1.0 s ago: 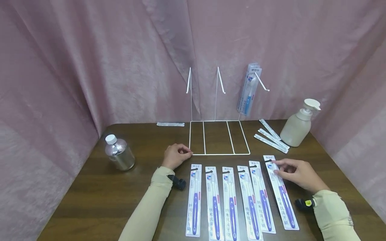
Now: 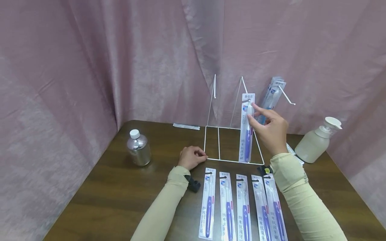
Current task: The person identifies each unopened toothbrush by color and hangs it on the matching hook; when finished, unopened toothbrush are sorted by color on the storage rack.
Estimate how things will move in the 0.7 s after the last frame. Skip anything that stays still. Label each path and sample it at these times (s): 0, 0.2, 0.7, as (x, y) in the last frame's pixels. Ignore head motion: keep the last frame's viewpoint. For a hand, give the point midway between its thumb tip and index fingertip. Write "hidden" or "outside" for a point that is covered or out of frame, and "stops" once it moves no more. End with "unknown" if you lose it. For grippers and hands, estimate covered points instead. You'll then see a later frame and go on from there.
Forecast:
packaged purple toothbrush: (247, 128) (242, 118) (238, 103)
right hand: (249, 110) (245, 105) (241, 92)

